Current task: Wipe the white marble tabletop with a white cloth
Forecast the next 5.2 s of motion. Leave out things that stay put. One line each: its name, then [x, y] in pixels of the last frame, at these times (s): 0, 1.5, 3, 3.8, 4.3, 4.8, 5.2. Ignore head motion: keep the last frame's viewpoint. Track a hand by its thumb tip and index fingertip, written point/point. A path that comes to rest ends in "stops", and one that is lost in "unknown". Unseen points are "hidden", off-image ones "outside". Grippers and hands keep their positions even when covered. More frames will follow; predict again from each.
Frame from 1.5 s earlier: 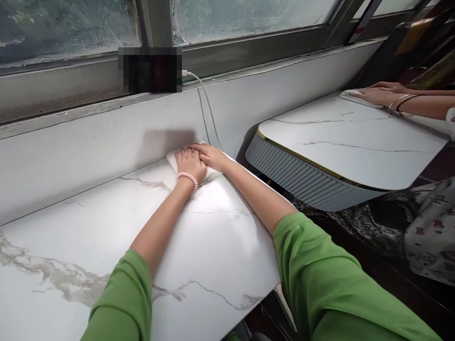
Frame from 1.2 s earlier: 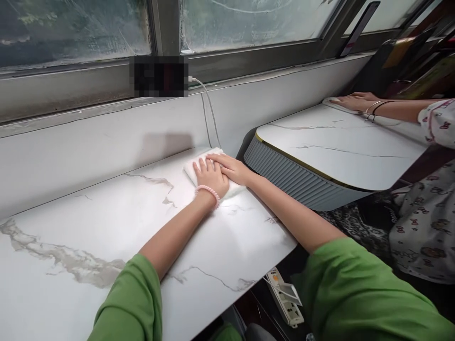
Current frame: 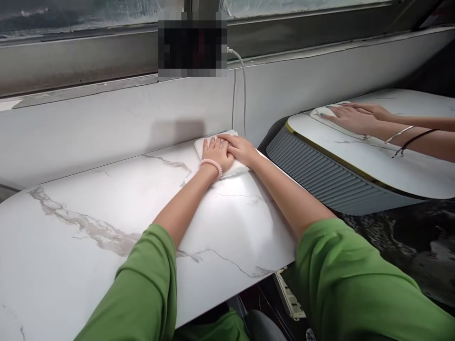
folded white cloth: [223, 154] [227, 241] [191, 276] [156, 174] [158, 177] [154, 207] [138, 289]
left hand: [230, 151]/[226, 140] [240, 243]/[235, 212] [212, 278]/[205, 235] [159, 170]/[160, 158] [158, 175]/[159, 162] [155, 206]/[155, 185] [143, 286]/[147, 247]
right hand: [226, 147]/[216, 138] [236, 230]/[218, 205] [202, 263]/[185, 231] [158, 166]/[152, 155] [158, 171]/[151, 160] [151, 200]/[146, 184] [145, 274]/[130, 242]

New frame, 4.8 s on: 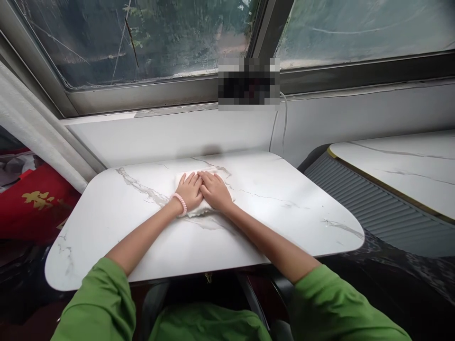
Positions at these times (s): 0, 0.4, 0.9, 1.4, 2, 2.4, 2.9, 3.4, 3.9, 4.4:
folded white cloth: [201, 191] [191, 236] [170, 192] [166, 172] [169, 204] [164, 213] [155, 236] [144, 176] [133, 208] [80, 266]
left hand: [203, 190]/[203, 176] [196, 235]/[199, 212] [169, 185]/[173, 176] [165, 167]/[170, 162] [166, 199]/[172, 189] [163, 206]/[169, 196] [149, 228]/[162, 214] [141, 171]/[147, 165] [129, 203]/[135, 192] [69, 264]/[78, 240]
right hand: [202, 184]/[197, 174] [197, 228]/[187, 207] [172, 185]/[169, 172] [168, 167]/[166, 159] [170, 199]/[169, 184] [168, 206]/[164, 191] [151, 232]/[152, 210] [145, 171]/[142, 165] [132, 202]/[130, 188] [69, 265]/[68, 239]

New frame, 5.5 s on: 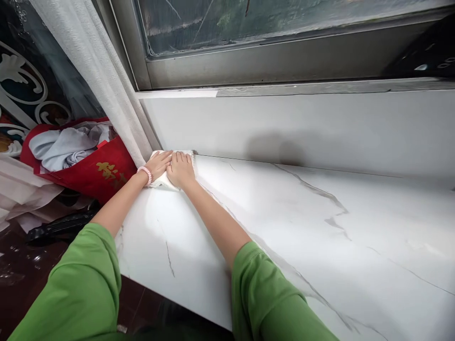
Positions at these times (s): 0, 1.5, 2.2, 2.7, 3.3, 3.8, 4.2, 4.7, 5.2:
folded white cloth: [171, 170] [201, 183] [209, 173] [225, 226] [272, 291] [264, 176] [264, 174] [311, 246] [377, 312]
left hand: [169, 163]/[175, 158] [200, 176]/[208, 167] [207, 167]/[213, 159] [228, 219]/[236, 202] [268, 273]/[281, 249] [265, 171]/[273, 165] [266, 169]/[272, 163] [327, 246]/[326, 217] [408, 320]/[404, 276]
right hand: [170, 165]/[173, 154] [205, 178]/[204, 164] [213, 169]/[210, 156] [234, 224]/[231, 200] [279, 275]/[267, 238] [272, 169]/[265, 162] [275, 168]/[265, 161] [333, 240]/[311, 213] [423, 314]/[380, 267]

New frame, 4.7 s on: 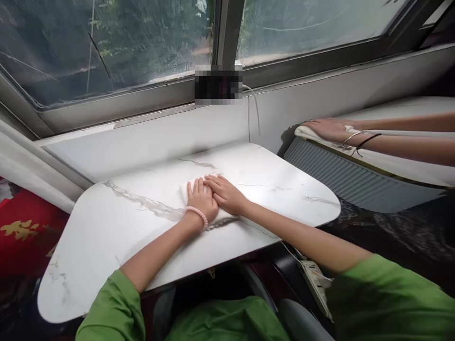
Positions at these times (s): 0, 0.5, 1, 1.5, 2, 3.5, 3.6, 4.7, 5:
folded white cloth: [208, 202] [237, 216] [227, 171] [223, 158] [233, 167] [245, 152] [244, 151] [281, 211] [271, 201]
left hand: [212, 197]/[208, 182] [244, 211]/[239, 193] [230, 167]/[229, 159] [226, 152]/[226, 148] [237, 161]/[234, 153] [251, 146]/[248, 140] [249, 145]/[247, 140] [294, 208]/[283, 188] [286, 200]/[276, 181]
right hand: [212, 193]/[201, 184] [244, 205]/[228, 194] [232, 165]/[222, 160] [229, 151]/[220, 149] [239, 159]/[228, 155] [252, 144]/[243, 141] [251, 143]/[242, 140] [294, 203]/[275, 188] [283, 193]/[267, 183]

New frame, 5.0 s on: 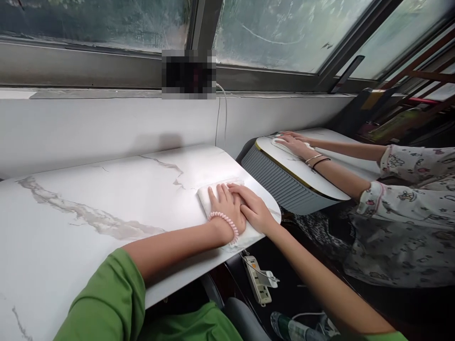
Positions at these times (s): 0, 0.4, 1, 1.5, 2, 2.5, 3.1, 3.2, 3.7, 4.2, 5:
folded white cloth: [228, 211] [204, 174] [194, 161] [198, 186] [200, 239] [172, 186] [160, 166] [160, 168] [165, 198] [164, 242] [128, 175]
left hand: [241, 210]/[234, 191] [209, 169]/[207, 158] [199, 156]/[197, 149] [206, 184]/[203, 170] [210, 239]/[206, 213] [173, 178]/[175, 168] [161, 161]/[164, 155] [161, 161]/[164, 156] [166, 192]/[167, 179] [163, 233]/[167, 213] [122, 165]/[131, 161]
right hand: [239, 204]/[227, 193] [209, 168]/[200, 162] [200, 155]/[192, 151] [206, 181]/[196, 172] [206, 230]/[197, 213] [176, 176]/[169, 167] [165, 159]/[158, 155] [165, 161]/[158, 156] [170, 189]/[162, 179] [164, 228]/[152, 217] [129, 166]/[124, 161]

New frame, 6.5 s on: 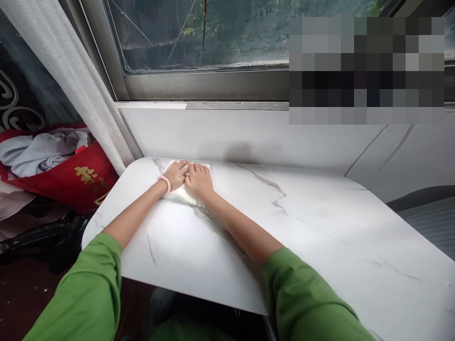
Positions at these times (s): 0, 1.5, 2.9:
folded white cloth: [188, 182] [133, 235] [168, 193]
left hand: [184, 175]/[193, 170] [128, 227]/[139, 206] [165, 187]/[172, 179]
right hand: [189, 176]/[188, 167] [128, 233]/[130, 210] [170, 188]/[166, 177]

